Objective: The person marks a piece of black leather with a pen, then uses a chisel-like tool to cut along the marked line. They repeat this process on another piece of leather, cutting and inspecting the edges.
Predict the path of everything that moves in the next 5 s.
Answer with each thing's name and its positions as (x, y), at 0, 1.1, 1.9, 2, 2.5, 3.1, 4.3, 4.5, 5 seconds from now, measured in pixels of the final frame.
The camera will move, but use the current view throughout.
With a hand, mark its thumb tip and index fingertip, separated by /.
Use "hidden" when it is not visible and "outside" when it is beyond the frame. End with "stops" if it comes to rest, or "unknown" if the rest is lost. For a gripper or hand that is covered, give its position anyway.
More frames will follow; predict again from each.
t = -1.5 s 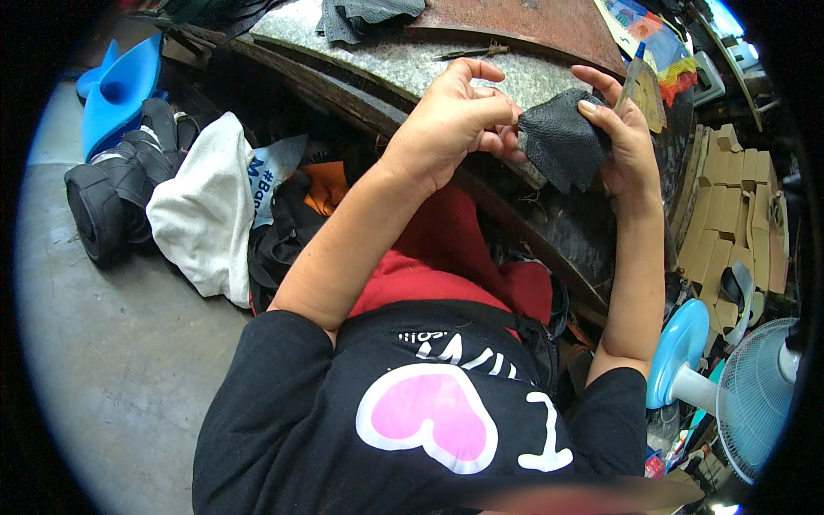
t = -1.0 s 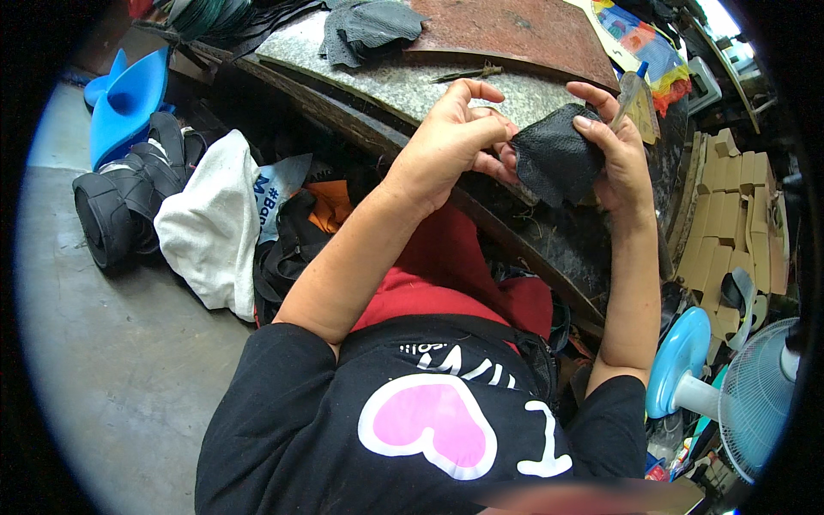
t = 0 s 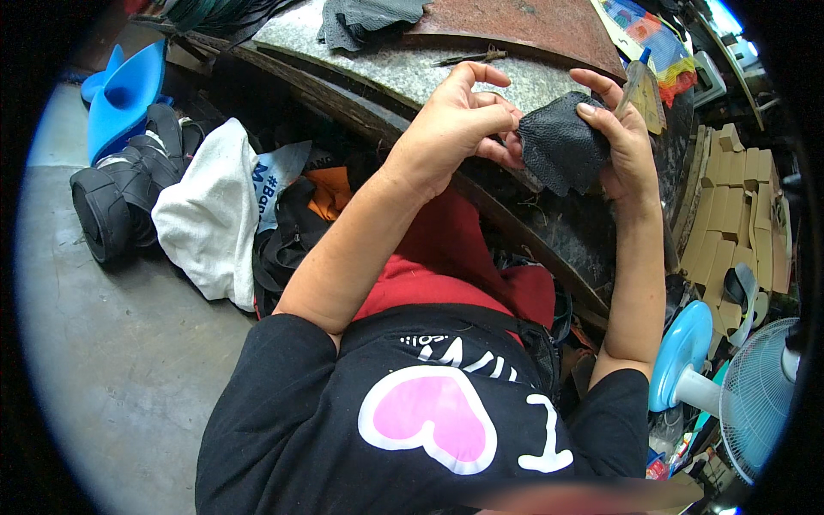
black leather piece: (563, 143) (559, 147) (565, 143) (562, 141) (552, 143) (552, 142) (548, 148) (545, 160) (550, 150)
clear pen with blue ends: (632, 84) (627, 81) (631, 84) (620, 86) (622, 83) (685, 166) (607, 90) (580, 105) (602, 86)
cobbler's hammer: hidden hidden hidden hidden (619, 180) (681, 157) (588, 114) (565, 133) (586, 108)
left hand: (516, 114)/(505, 82) (522, 118)/(518, 87) (523, 123)/(517, 91) (521, 127)/(516, 95) (508, 173)/(524, 160) stops
right hand: (580, 106)/(571, 74) (573, 110)/(565, 77) (580, 106)/(572, 73) (572, 107)/(572, 77) (605, 95)/(612, 87) (673, 166)/(678, 165) (597, 127)/(606, 126) (569, 153)/(573, 149) (586, 122)/(595, 119)

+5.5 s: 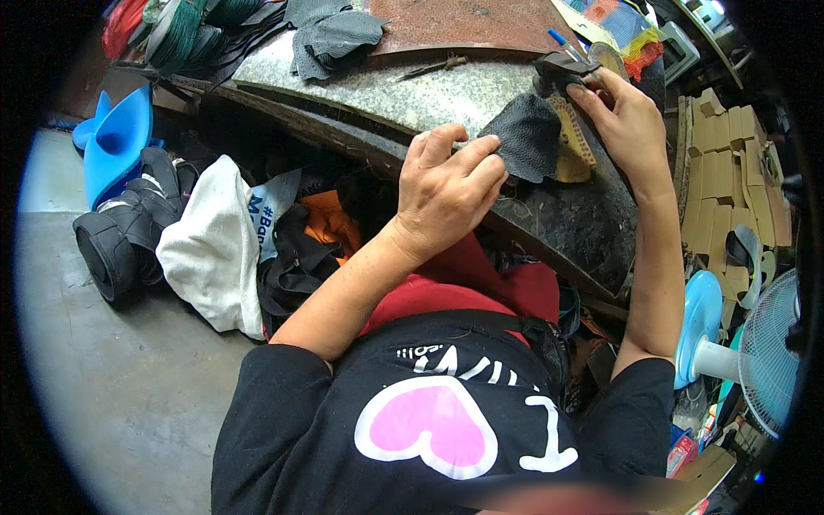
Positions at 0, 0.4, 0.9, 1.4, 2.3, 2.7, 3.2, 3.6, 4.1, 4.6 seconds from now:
black leather piece: (523, 135) (524, 134) (524, 131) (517, 130) (508, 129) (493, 113) (493, 113) (493, 115) (496, 122) (518, 130)
clear pen with blue ends: (573, 54) (575, 54) (602, 37) (620, 34) (652, 59) (627, 88) (600, 117) (639, 136) (491, 60) (561, 45)
cobbler's hammer: (564, 73) (567, 72) (584, 65) (597, 68) (614, 83) (594, 92) (583, 143) (618, 140) (619, 134) hidden
left hand: (499, 175)/(496, 165) (502, 172)/(500, 161) (503, 171)/(507, 158) (497, 173)/(505, 160) (484, 176)/(499, 155) (485, 158)/(498, 137) (496, 165)/(501, 138) (465, 113)/(454, 94) (468, 111)/(467, 80) (507, 96)/(512, 93)
right hand: (570, 85)/(582, 85) (575, 89)/(587, 87) (593, 82)/(593, 80) (601, 85)/(601, 80) (625, 105)/(618, 90) (589, 114)/(589, 104) (590, 158)/(589, 148) (625, 153)/(640, 153) (491, 92)/(505, 74) (538, 75)/(532, 77)

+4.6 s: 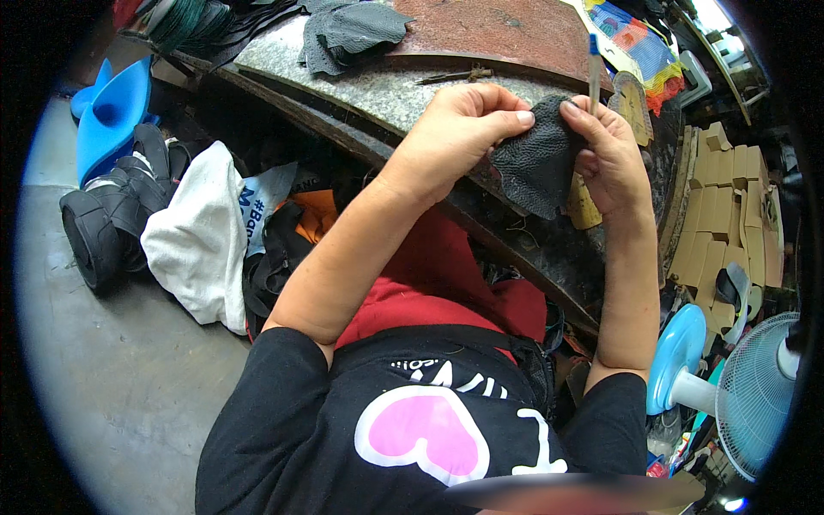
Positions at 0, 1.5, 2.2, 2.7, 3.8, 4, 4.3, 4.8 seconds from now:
black leather piece: (536, 157) (531, 164) (532, 171) (541, 171) (537, 176) (545, 173) (544, 176) (551, 172)
clear pen with blue ends: (595, 75) (588, 77) (584, 86) (597, 87) (591, 87) (595, 87) (596, 87) (607, 86)
right hand: (566, 103)/(559, 103) (562, 114)/(551, 117) (552, 127)/(540, 123) (560, 122)/(544, 123) (553, 127)/(542, 129) (558, 125)/(546, 128) (559, 124)/(546, 128) (569, 115)/(553, 117)

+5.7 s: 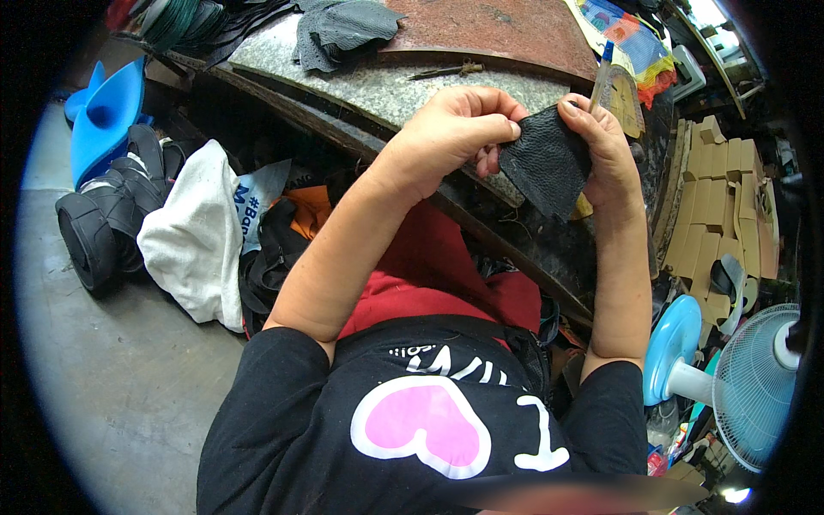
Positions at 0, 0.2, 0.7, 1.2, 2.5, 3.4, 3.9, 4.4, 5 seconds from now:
black leather piece: (546, 160) (541, 158) (552, 153) (549, 151) (549, 145) (553, 146) (554, 146) (541, 144) (539, 143)
clear pen with blue ends: (600, 79) (596, 81) (603, 79) (602, 76) (608, 77) (605, 77) (607, 76) (666, 127) (621, 136)
left hand: (519, 127)/(526, 127) (518, 124)/(525, 124) (516, 122)/(520, 123) (514, 118)/(521, 121) (505, 115)/(507, 118) (509, 105)/(515, 111) (516, 108)/(521, 115) (517, 107)/(521, 111) (520, 116)/(525, 114)
right hand: (562, 105)/(551, 109) (559, 110)/(552, 109) (569, 106)/(556, 108) (567, 104)/(558, 109) (575, 99)/(563, 101) (571, 99)/(558, 103) (573, 99)/(568, 107) (660, 95)/(617, 85) (549, 117)/(557, 109)

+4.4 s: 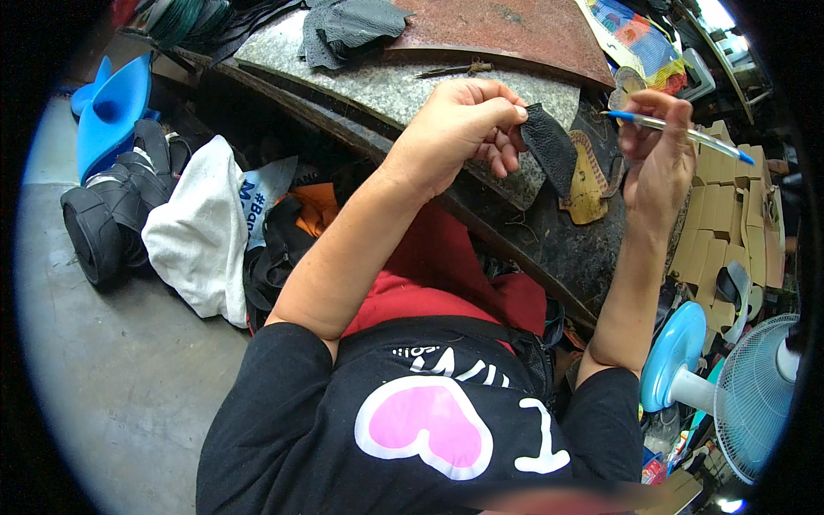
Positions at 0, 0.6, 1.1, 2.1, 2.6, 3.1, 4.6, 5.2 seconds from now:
black leather piece: (550, 147) (548, 146) (549, 149) (549, 150) (549, 150) (549, 168) (541, 181) (546, 176)
clear pen with blue ends: (677, 133) (632, 140) (630, 141) (633, 140) (641, 130) (605, 112) (578, 88) (594, 88)
left hand: (527, 108)/(530, 112) (530, 117)/(535, 116) (532, 120)/(536, 119) (529, 116)/(535, 117) (521, 101)/(527, 109) (521, 108)/(525, 118) (508, 145)/(511, 147) (508, 143)/(507, 141)
right hand: (672, 100)/(628, 88) (559, 120)/(567, 112) (556, 121)/(563, 113) (558, 119)/(568, 108) (573, 110)/(582, 98) (553, 110)/(548, 119) (547, 127)/(545, 142) (558, 124)/(560, 137)

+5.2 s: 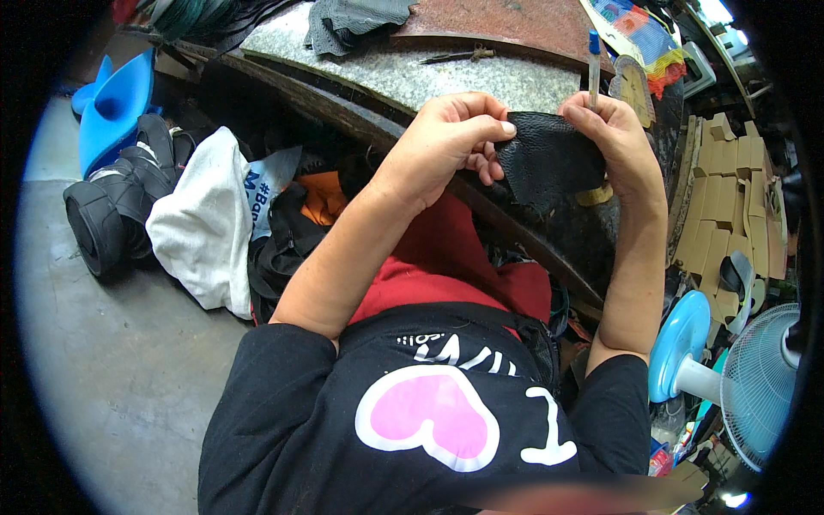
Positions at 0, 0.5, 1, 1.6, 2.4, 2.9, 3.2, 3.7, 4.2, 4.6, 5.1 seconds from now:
black leather piece: (550, 157) (552, 155) (552, 152) (552, 158) (555, 135) (557, 131) (553, 128) (545, 109) stops
clear pen with blue ends: (594, 72) (603, 68) (593, 67) (597, 66) (614, 69) (615, 65) (611, 60) (590, 64) (598, 64) stops
left hand: (512, 124)/(511, 122) (512, 128)/(519, 120) (516, 124)/(522, 123) (514, 123)/(520, 128) (508, 118)/(508, 122) (506, 117)/(508, 127) (505, 122)/(508, 128) (493, 130)/(508, 124) (426, 211)/(425, 187) (449, 228)/(435, 191) (439, 232)/(441, 209)
right hand: (560, 107)/(562, 120) (568, 108)/(568, 113) (563, 111)/(561, 116) (570, 107)/(565, 112) (588, 100)/(583, 103) (586, 95)/(586, 102) (580, 92)/(579, 98) (576, 85)/(572, 81) (597, 80)/(601, 68) stops

